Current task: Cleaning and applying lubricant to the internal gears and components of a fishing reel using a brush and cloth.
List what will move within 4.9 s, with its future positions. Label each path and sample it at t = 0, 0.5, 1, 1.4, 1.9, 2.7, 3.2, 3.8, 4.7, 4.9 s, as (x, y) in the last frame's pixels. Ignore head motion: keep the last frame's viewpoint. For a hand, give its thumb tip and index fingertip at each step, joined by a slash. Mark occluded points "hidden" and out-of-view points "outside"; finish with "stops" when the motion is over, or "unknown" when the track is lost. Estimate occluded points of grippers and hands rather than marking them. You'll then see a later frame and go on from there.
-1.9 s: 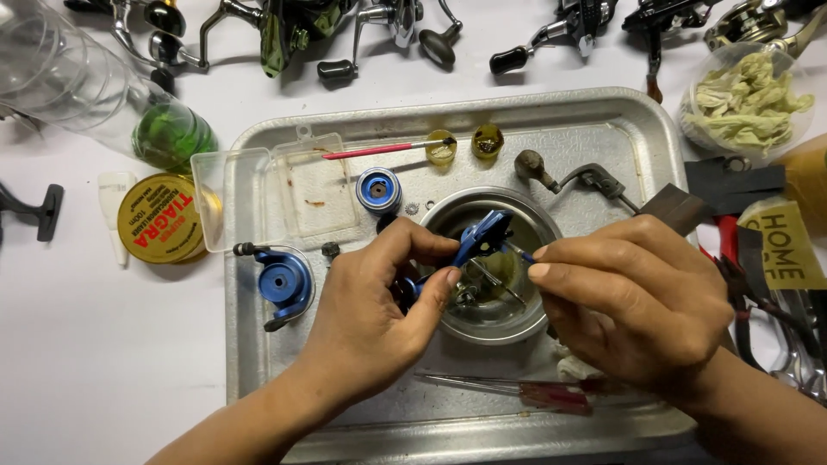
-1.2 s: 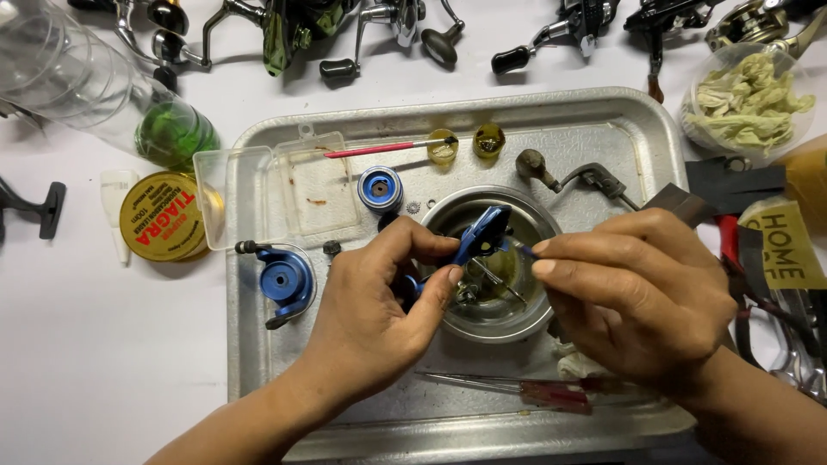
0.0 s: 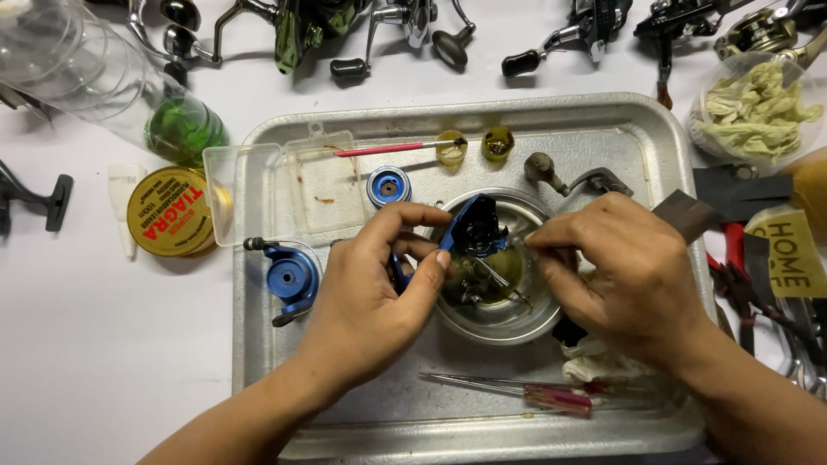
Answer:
blue fishing reel body: (470, 227) (478, 235) (486, 242) (499, 244) (509, 274) (498, 264) (485, 232) (487, 237) (492, 237) (477, 225)
small blue-handled brush: (525, 240) (544, 250) (530, 262) (608, 251) (597, 251) (571, 268) (563, 236) (557, 249) (528, 283) (564, 268)
left hand: (442, 259)/(449, 225) (450, 265)/(460, 235) (459, 270)/(467, 244) (464, 278)/(465, 266) (475, 270)/(458, 306) (454, 257)/(444, 284) (458, 265)/(458, 241) (457, 268)/(459, 252) (462, 268)/(460, 257) (445, 257)/(445, 244)
right hand: (538, 249)/(536, 241) (558, 262)/(564, 261) (553, 287)/(549, 276) (623, 241)/(639, 234) (612, 239)/(618, 234) (581, 280)/(585, 260) (576, 237)/(582, 231) (570, 268)/(576, 261) (540, 302)/(546, 292) (582, 290)/(588, 273)

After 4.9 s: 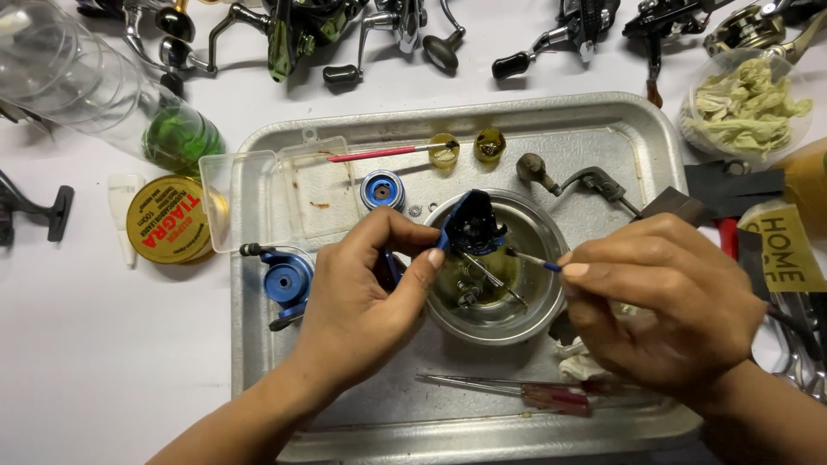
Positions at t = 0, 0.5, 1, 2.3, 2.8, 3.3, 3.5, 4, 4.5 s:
blue fishing reel body: (468, 225) (455, 216) (462, 224) (474, 232) (461, 219) (468, 227) (491, 260) (487, 272) (494, 277)
small blue-handled brush: (552, 266) (518, 251) (541, 238) (555, 274) (568, 250) (544, 237) (548, 235) (594, 247) (546, 272)
left hand: (437, 258)/(436, 245) (420, 244)/(417, 224) (447, 258)/(430, 231) (456, 266)/(452, 222) (440, 256)/(434, 189) (449, 271)/(454, 213) (450, 265)/(453, 262) (462, 260)/(439, 286) (471, 271)/(452, 291)
right hand: (570, 288)/(575, 270) (523, 264)/(526, 256) (552, 236)/(555, 232) (572, 305)/(581, 291) (591, 261)/(602, 251) (551, 242)/(559, 235) (559, 233)/(565, 232) (612, 234)/(623, 230) (561, 293)/(566, 282)

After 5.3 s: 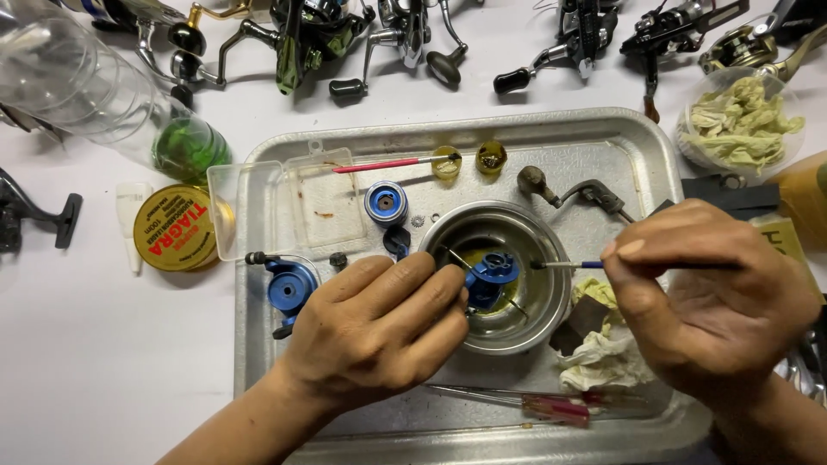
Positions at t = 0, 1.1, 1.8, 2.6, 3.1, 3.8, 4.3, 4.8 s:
blue fishing reel body: (488, 279) (494, 302) (497, 304) (499, 305) (504, 310) (513, 316) (515, 309) (519, 314)
small blue-handled brush: (592, 265) (544, 306) (548, 308) (548, 316) (553, 321) (555, 330) (579, 305) (573, 278)
left hand: (467, 280)/(432, 322) (463, 285)/(447, 324) (474, 289)/(447, 328) (467, 292)/(450, 324) (481, 301)/(450, 337) (489, 338)/(458, 359) (487, 331)/(456, 350) (481, 347)/(452, 359)
right hand: (611, 253)/(633, 254) (568, 339)/(560, 326) (572, 344)/(565, 330) (573, 354)/(562, 337) (579, 368)/(574, 341) (575, 371)/(572, 344) (601, 329)/(607, 310) (598, 296)/(603, 275)

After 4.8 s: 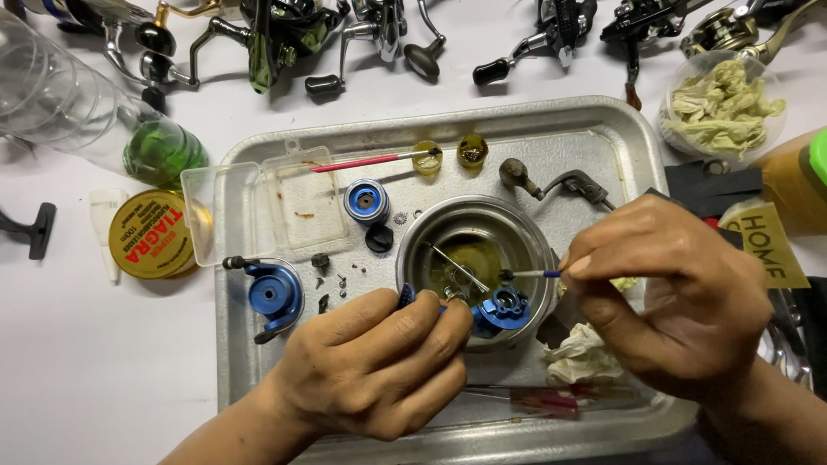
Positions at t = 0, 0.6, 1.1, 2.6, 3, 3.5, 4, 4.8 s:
blue fishing reel body: (498, 313) (494, 309) (485, 303) (468, 293) (451, 269) (449, 273) (463, 284) (475, 293)
small blue-handled brush: (553, 274) (581, 283) (553, 293) (547, 276) (534, 244) (512, 257) (554, 268) (522, 320)
left hand: (457, 348)/(432, 360) (451, 340)/(427, 354) (455, 293)/(425, 325) (435, 276)/(421, 298) (417, 256)/(401, 287) (411, 249)/(404, 285) (428, 266)/(412, 294) (435, 302)/(419, 334)
right hand: (578, 291)/(582, 269) (621, 298)/(620, 267) (577, 305)/(591, 291) (573, 277)/(584, 263) (545, 243)/(553, 238) (526, 263)/(519, 255) (576, 280)/(587, 266) (545, 354)/(544, 338)

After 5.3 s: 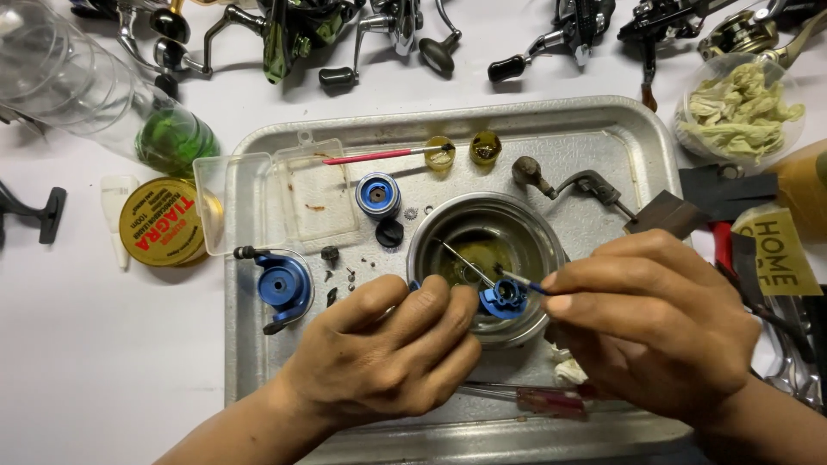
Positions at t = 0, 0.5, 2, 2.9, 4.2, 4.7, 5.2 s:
blue fishing reel body: (501, 300) (503, 299) (502, 303) (499, 287) (509, 250) (482, 223) (474, 227)
small blue-handled brush: (536, 288) (552, 297) (562, 277) (540, 274) (593, 234) (567, 244) (517, 256)
left hand: (469, 322)/(450, 333) (466, 329)/(451, 332) (463, 333)/(445, 335) (462, 294)/(445, 305) (461, 287)/(469, 263) (441, 266)/(438, 263) (435, 271)/(424, 274)
right hand: (553, 315)/(559, 305) (568, 311)/(577, 300) (584, 287)/(588, 273) (543, 285)/(557, 274) (551, 251)/(545, 232) (547, 250)/(547, 232) (527, 265)/(527, 259)

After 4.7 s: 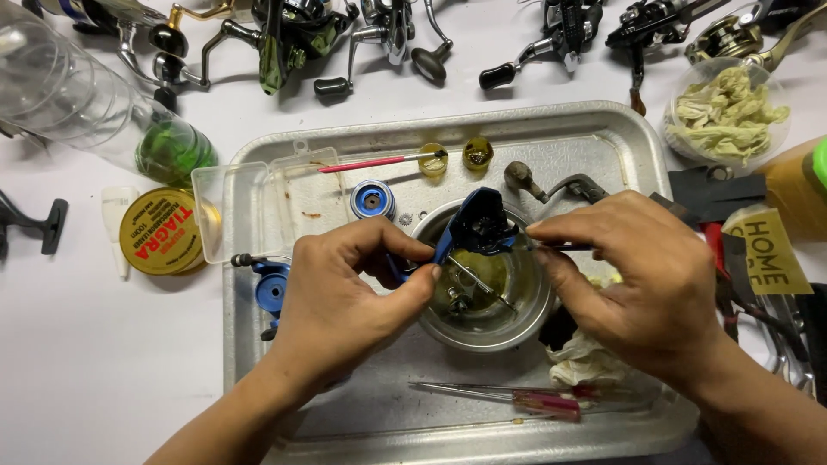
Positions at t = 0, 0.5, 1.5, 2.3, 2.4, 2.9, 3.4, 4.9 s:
blue fishing reel body: (474, 226) (466, 230) (474, 273) (475, 277) (475, 278) (480, 285) (480, 285) (446, 243)
small blue-handled brush: (558, 245) (510, 258) (531, 283) (530, 275) (533, 268) (513, 300) (517, 300) (518, 256)
left hand: (435, 268)/(432, 266) (429, 273)/(419, 276) (428, 267)/(414, 301) (424, 268)/(416, 312) (427, 271)/(419, 316) (451, 298)/(425, 343) (456, 311)/(428, 344) (405, 251)/(398, 294)
right hand: (538, 251)/(539, 234) (520, 267)/(520, 261) (549, 291)/(547, 281) (542, 278)/(544, 275) (548, 278)/(553, 268) (531, 322)/(531, 311) (533, 326)/(532, 314) (526, 255)/(528, 244)

